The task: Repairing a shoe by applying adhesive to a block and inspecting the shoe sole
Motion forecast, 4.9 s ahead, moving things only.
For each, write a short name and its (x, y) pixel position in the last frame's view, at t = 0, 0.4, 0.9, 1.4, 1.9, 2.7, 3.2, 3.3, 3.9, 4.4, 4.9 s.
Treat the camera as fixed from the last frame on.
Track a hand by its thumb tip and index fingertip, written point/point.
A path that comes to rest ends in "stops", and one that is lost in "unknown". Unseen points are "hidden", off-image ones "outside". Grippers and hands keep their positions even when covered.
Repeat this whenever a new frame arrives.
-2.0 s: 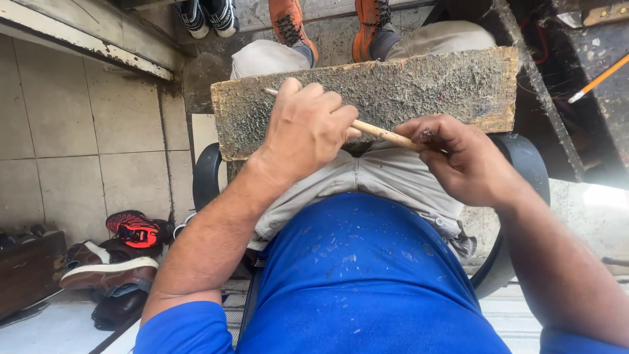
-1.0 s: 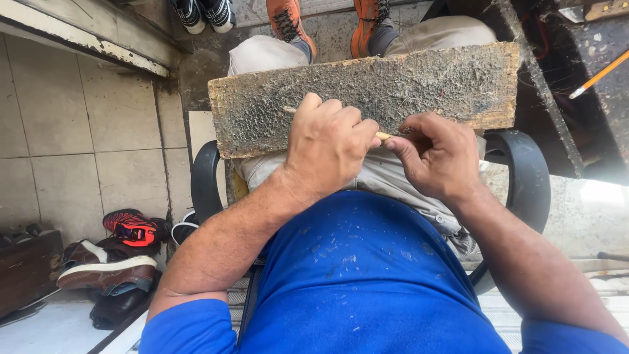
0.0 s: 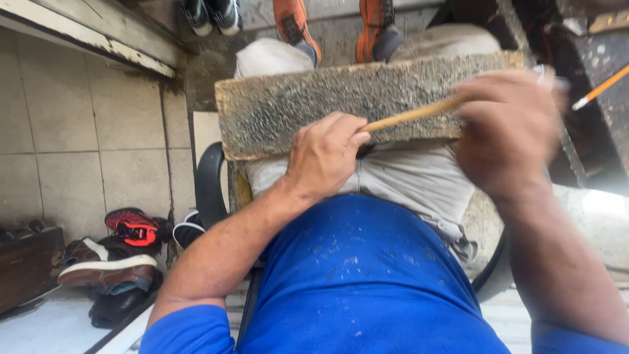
wooden-handled paintbrush: (423, 112) (399, 121) (412, 151) (406, 170) (445, 160) (441, 162) (449, 156) (455, 152) (446, 162) (451, 153) (445, 152)
left hand: (367, 134)/(365, 125) (401, 197)/(386, 188) (403, 145)/(385, 126) (417, 148)/(428, 148) (424, 186)/(437, 159) (437, 184)/(450, 150) (436, 194)/(448, 168) (433, 190)/(452, 169) (427, 203)/(431, 189) (442, 152)/(445, 166) (432, 186)/(436, 167)
right hand: (480, 99)/(461, 120) (414, 122)/(406, 132) (427, 113)/(416, 123) (452, 82)/(487, 66) (473, 69)/(508, 49) (470, 83)/(505, 30) (479, 78)/(526, 34) (489, 84)/(521, 13) (471, 90)/(520, 35) (484, 87)/(537, 39) (467, 97)/(521, 45)

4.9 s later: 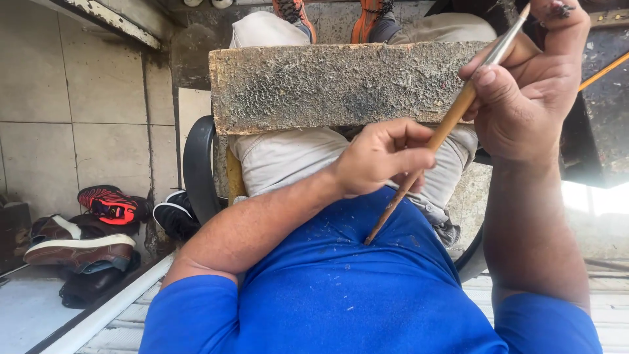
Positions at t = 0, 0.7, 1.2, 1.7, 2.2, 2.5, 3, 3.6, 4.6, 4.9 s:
wooden-handled paintbrush: (447, 126) (442, 136) (442, 132) (436, 125) (381, 125) (380, 124) (424, 129) (424, 110) (384, 125) (385, 125)
left hand: (431, 161)/(435, 143) (404, 190)/(431, 149) (408, 192)/(434, 156) (418, 150)/(427, 108) (406, 79)/(402, 64) (405, 83)/(403, 70) (421, 167)/(427, 124) (406, 140)/(418, 122) (380, 143)/(391, 129) (379, 143)/(391, 129)
right hand: (476, 68)/(534, 18) (468, 75)/(535, 30) (459, 74)/(531, 30) (450, 72)/(524, 25) (374, 149)/(409, 109) (376, 146)/(410, 117) (414, 162)/(444, 120) (440, 148)/(485, 81) (399, 169)/(393, 103) (399, 160)/(404, 91)

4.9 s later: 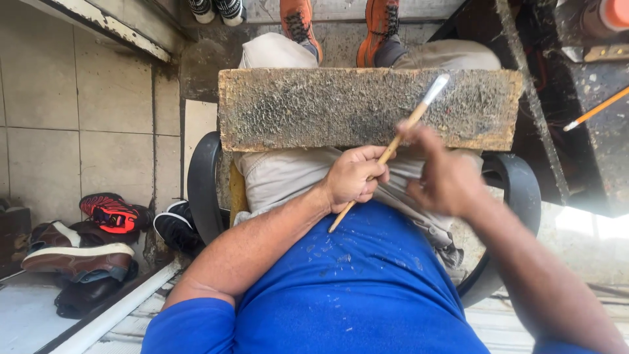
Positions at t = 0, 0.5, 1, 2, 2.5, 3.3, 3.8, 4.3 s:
wooden-handled paintbrush: (389, 151) (409, 148) (422, 132) (412, 129) (406, 122) (364, 131) (419, 133) outside
left hand: (384, 170)/(395, 156) (396, 173)/(408, 157) (403, 167)/(417, 148) (394, 163)/(403, 144) (388, 160)/(398, 140) (382, 113)/(376, 75) (390, 212)/(398, 205) (394, 192)/(401, 155)
right hand: (404, 187)/(409, 121) (450, 109)/(467, 101) (455, 108)/(487, 92) (413, 131)/(467, 91) (392, 148)/(449, 98) (338, 203)/(361, 165) (412, 145)/(444, 117) outside

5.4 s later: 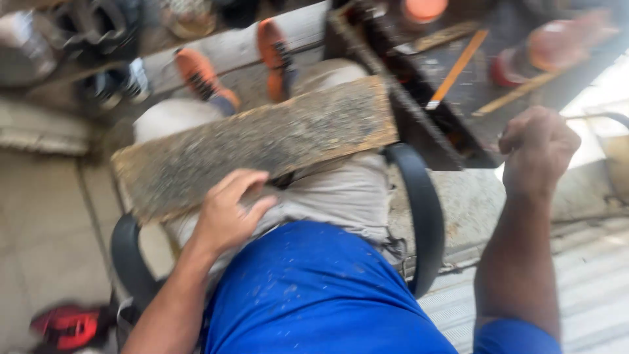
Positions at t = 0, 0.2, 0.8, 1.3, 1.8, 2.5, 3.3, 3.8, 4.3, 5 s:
left hand: (273, 198)/(268, 177) (274, 170)/(251, 139) (279, 178)/(243, 133) (264, 167)/(241, 132) (162, 109)/(173, 114) (326, 175)/(317, 176) (184, 177)/(258, 153) (27, 113)/(103, 16) (18, 110)/(58, 35) (139, 110)/(98, 17)
right hand: (533, 110)/(506, 143) (338, 167)/(342, 111) (245, 138)/(278, 89) (290, 240)/(280, 156) (369, 166)/(287, 131) (345, 143)/(276, 119) (208, 274)/(168, 134) (160, 232)/(136, 107) (159, 229)/(129, 115) (204, 201)/(163, 115)

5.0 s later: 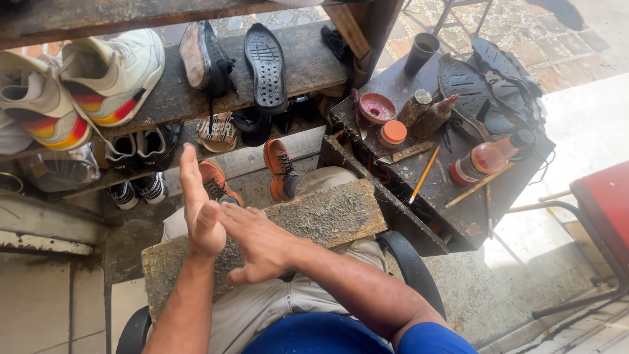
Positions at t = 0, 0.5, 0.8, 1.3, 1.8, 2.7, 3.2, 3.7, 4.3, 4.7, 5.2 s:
left hand: (207, 205)/(185, 149) (254, 213)/(226, 195) (247, 213)/(234, 216) (234, 211)/(230, 224) (231, 211)/(230, 224) (219, 222)/(218, 226) (221, 220)/(220, 226) (213, 218)/(221, 225) (216, 221)/(218, 229) stops
right hand: (232, 280)/(207, 210) (257, 247)/(272, 202) (290, 284)/(291, 229) (255, 293)/(250, 231) (235, 290)/(253, 248) (245, 286)/(237, 233) (288, 277)/(282, 218) (257, 265)/(257, 208) (248, 280)/(244, 218) (254, 272)/(252, 215) (311, 291)/(292, 252)

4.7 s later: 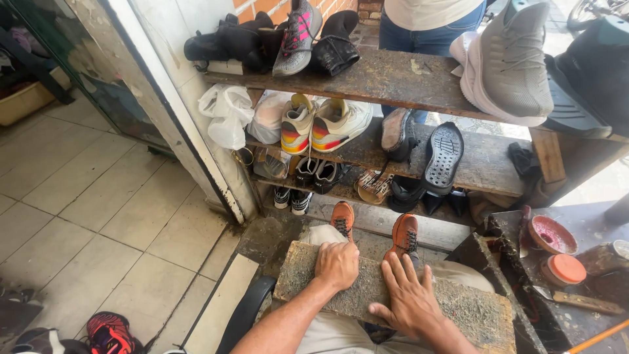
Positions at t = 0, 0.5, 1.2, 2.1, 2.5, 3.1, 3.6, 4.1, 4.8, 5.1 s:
white shoe with a yellowish sole: hidden hidden hidden (417, 37) (417, 37) (417, 37) (417, 37) (427, 59) (412, 73) (429, 100)
left hand: (356, 250)/(353, 258) (356, 250)/(354, 259) (369, 263)/(360, 261) (414, 341)/(416, 271) (457, 338)/(454, 261) (428, 194)/(432, 166) (422, 110)/(410, 73) (427, 65)/(420, 42) (416, 87)/(410, 64) (400, 116)/(404, 104)
right hand: (365, 306)/(384, 261) outside/(397, 317) (419, 324)/(421, 287) (400, 329)/(380, 325) (425, 329)/(413, 283) (416, 336)/(413, 300) (420, 345)/(415, 303) (416, 351)/(407, 314) outside/(399, 322) (417, 353)/(408, 313)

